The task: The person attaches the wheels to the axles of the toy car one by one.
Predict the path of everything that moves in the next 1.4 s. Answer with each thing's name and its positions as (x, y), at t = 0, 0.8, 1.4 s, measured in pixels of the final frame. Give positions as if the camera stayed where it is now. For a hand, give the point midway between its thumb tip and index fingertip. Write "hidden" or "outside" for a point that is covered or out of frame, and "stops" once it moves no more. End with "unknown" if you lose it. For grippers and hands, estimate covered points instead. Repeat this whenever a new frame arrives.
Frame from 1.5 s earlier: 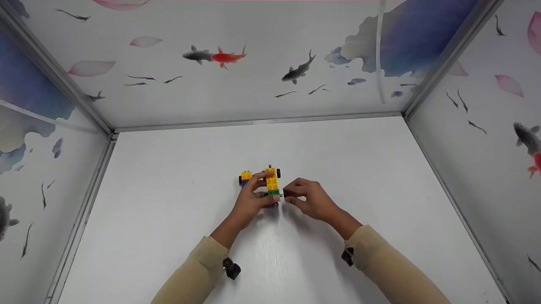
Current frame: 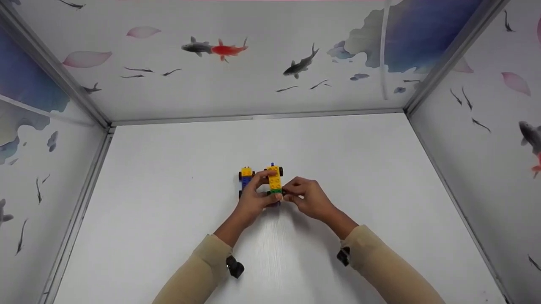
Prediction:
right hand: (285, 194) (285, 184) (281, 184)

